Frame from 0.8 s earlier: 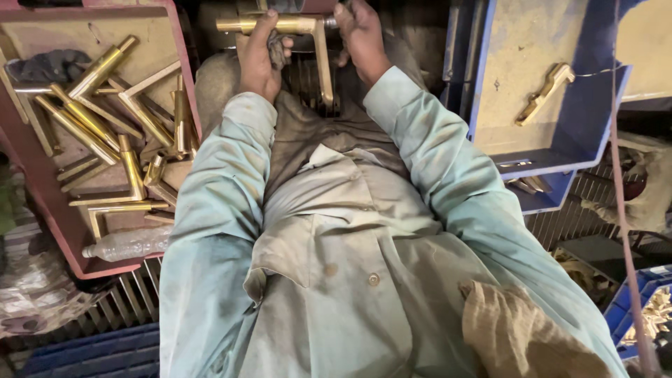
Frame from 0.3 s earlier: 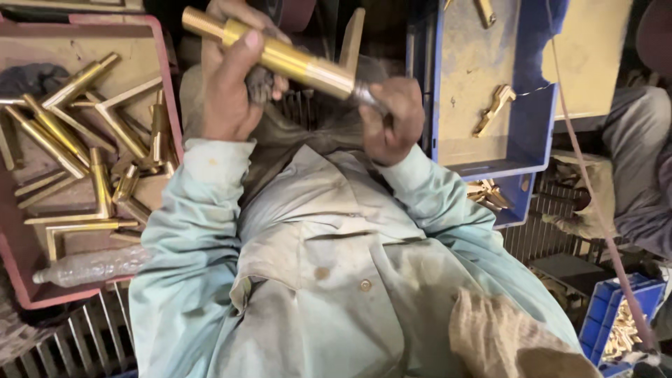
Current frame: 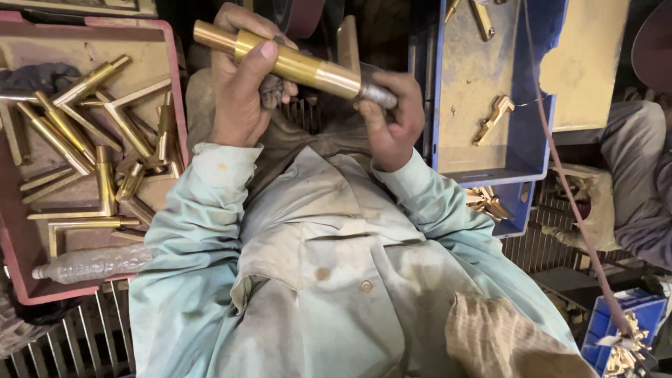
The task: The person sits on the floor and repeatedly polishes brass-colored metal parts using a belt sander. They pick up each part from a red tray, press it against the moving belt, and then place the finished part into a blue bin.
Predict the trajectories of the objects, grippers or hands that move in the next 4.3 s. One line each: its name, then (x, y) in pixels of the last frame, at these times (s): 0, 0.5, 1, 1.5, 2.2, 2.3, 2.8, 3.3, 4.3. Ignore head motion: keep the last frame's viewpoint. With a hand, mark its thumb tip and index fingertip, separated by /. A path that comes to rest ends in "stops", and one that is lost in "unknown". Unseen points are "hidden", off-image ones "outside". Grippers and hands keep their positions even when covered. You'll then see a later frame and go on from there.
L-shaped brass handle: (292, 64) (279, 41) (282, 48) (275, 40) (271, 49) (270, 47) (251, 65) (221, 100) (51, 139)
metal rod tool with gray grip: (377, 96) (335, 46) (323, 47) (327, 41) (310, 49) (311, 49) (317, 127) (308, 129) (294, 132)
small dark gray rag: (271, 91) (266, 63) (270, 71) (261, 65) (260, 73) (259, 72) (234, 85) (207, 123) (25, 147)
left hand: (269, 42)/(262, 39) (261, 28)/(258, 28) (264, 34)/(264, 40) (259, 36)/(253, 32) (254, 36)/(255, 40) (250, 33)/(256, 39) (215, 24)/(237, 21) (185, 61)/(220, 60) (59, 139)/(32, 130)
right hand: (363, 102)/(376, 79) (324, 49)/(326, 44) (324, 38)/(327, 49) (322, 43)/(321, 36) (315, 34)/(319, 48) (315, 35)/(319, 48) (326, 133)/(312, 124) (319, 102)/(299, 108) (302, 130)/(290, 132)

